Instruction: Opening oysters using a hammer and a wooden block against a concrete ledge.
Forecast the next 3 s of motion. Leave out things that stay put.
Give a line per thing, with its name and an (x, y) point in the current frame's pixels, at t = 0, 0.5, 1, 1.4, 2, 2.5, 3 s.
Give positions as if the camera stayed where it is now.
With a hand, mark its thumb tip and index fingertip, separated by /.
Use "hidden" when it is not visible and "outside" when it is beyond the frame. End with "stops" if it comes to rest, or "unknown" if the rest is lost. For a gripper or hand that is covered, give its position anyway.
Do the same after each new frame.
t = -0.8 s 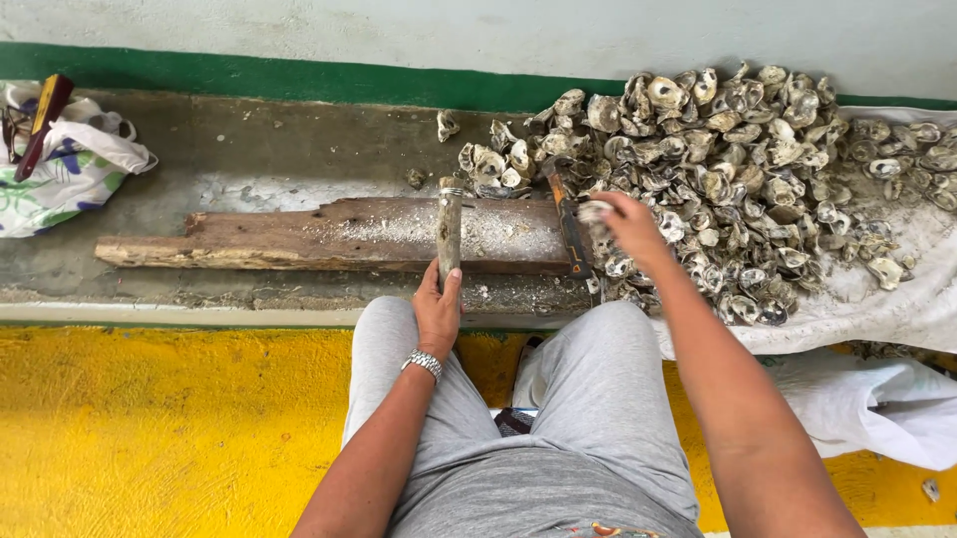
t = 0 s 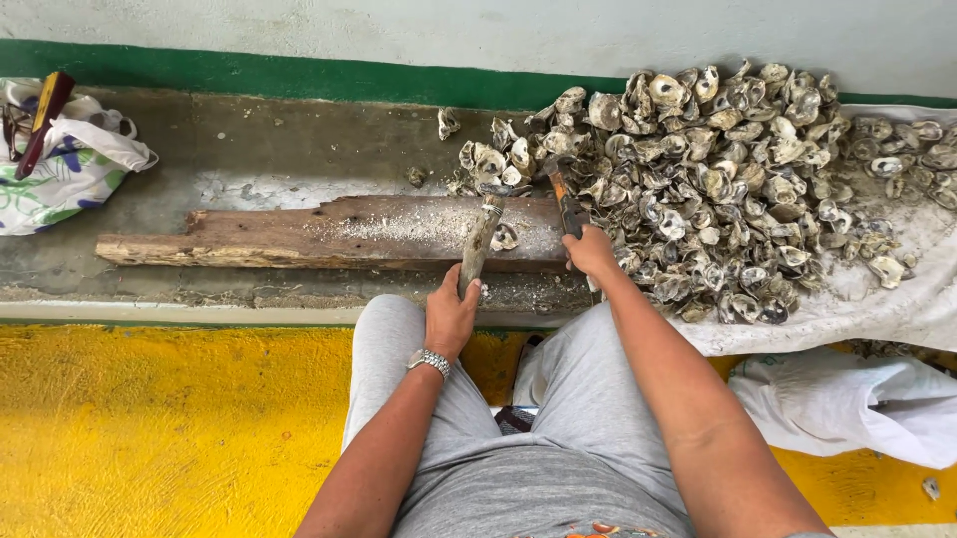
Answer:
claw hammer with orange and black handle: (568, 214) (566, 185) (540, 249) (576, 214) (582, 223) stops
oyster shell: (505, 238) (505, 238) (505, 238) (505, 238) (514, 240) (830, 355) hidden
right hand: (564, 239)/(569, 245) (588, 262)/(598, 220) (564, 303)/(557, 256) (568, 240)/(575, 221) (522, 238)/(528, 233) (842, 354)/(844, 353) (758, 331)/(753, 330)

